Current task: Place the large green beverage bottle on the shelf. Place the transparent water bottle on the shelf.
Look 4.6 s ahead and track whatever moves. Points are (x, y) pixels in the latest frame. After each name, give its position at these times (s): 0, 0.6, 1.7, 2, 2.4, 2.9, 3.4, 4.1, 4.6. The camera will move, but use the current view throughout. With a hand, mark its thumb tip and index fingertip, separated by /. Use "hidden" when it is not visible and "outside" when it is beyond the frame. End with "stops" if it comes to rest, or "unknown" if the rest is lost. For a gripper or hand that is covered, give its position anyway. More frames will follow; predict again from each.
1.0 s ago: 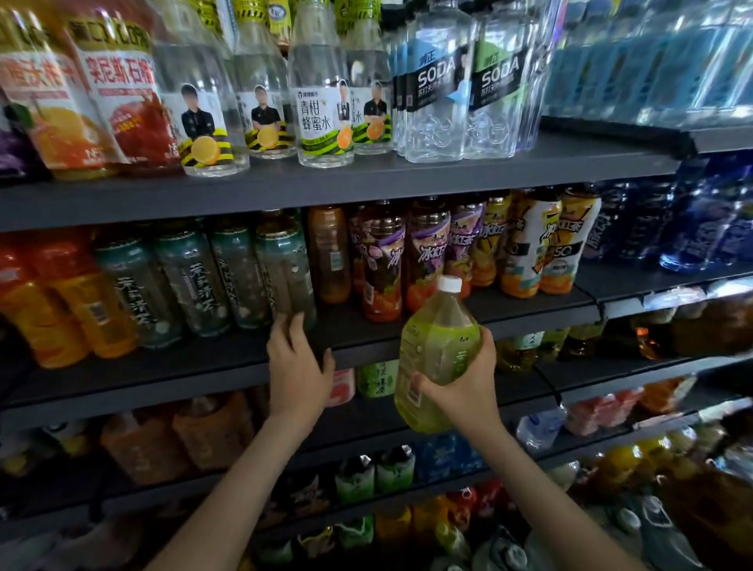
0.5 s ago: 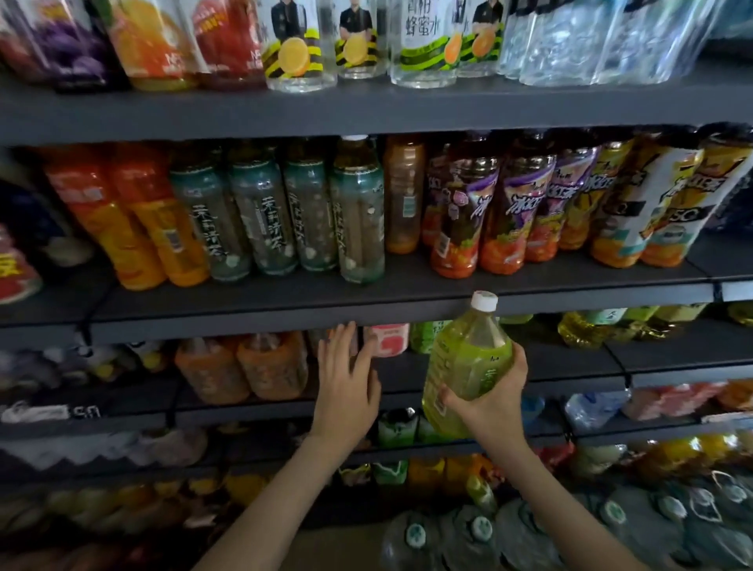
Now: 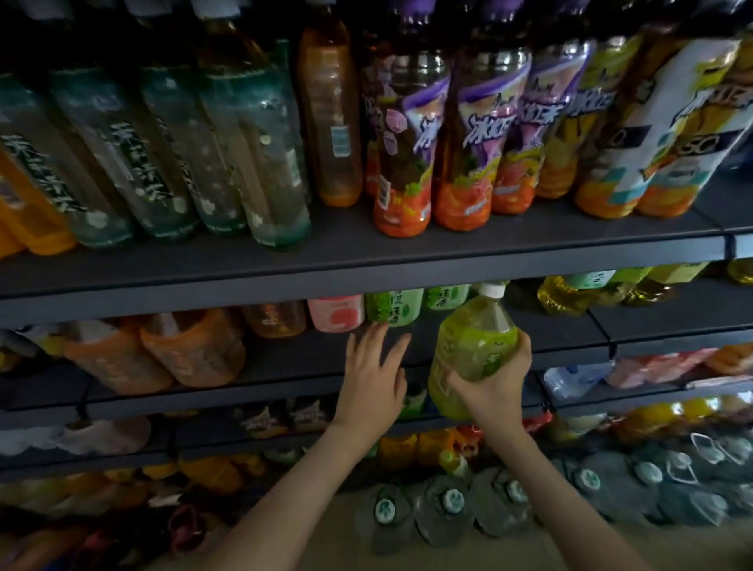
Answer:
large green beverage bottle: (473, 351) (542, 334) (515, 286) stops
transparent water bottle with blue label: (576, 380) (576, 380) (576, 380) (576, 380) (576, 380) (588, 375) (596, 369) (629, 374) (691, 390)
left hand: (399, 370)/(404, 334) (451, 330)/(440, 290) (539, 364)/(521, 327) (598, 387)/(577, 348) (672, 392)/(645, 364) (564, 407)/(548, 379) (530, 420)/(532, 382) (567, 436)/(549, 399) (560, 497)/(533, 471)
right hand: (442, 366)/(507, 322) (515, 345)/(584, 315) (560, 369)/(564, 338) (637, 395)/(629, 373) (728, 382)/(714, 365) (595, 394)/(614, 369) (582, 380)/(612, 369) (614, 398)/(643, 369) (581, 479)/(564, 466)

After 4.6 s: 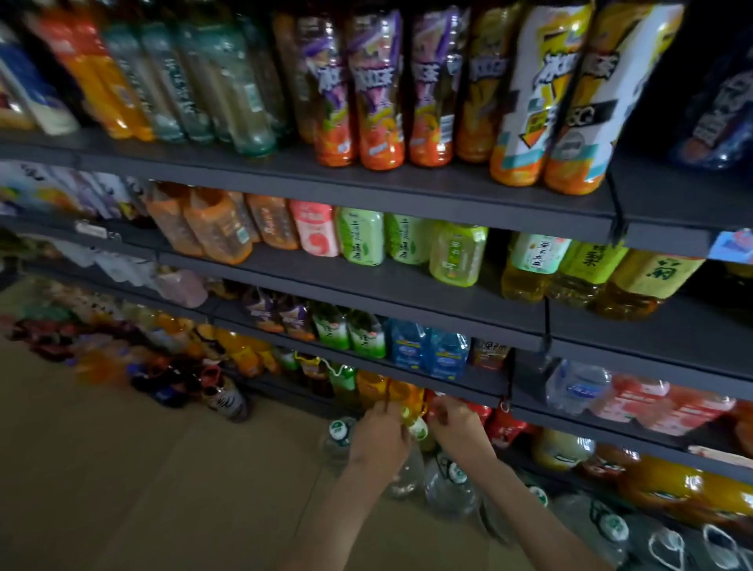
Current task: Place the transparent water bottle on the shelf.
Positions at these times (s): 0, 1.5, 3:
white electrolyte drink can: hidden (84, 257) (169, 269)
left hand: (403, 419)/(398, 397) (36, 288)/(43, 279) (174, 288)/(159, 276)
right hand: (432, 417)/(428, 406) (78, 285)/(104, 267) (156, 283)/(184, 265)

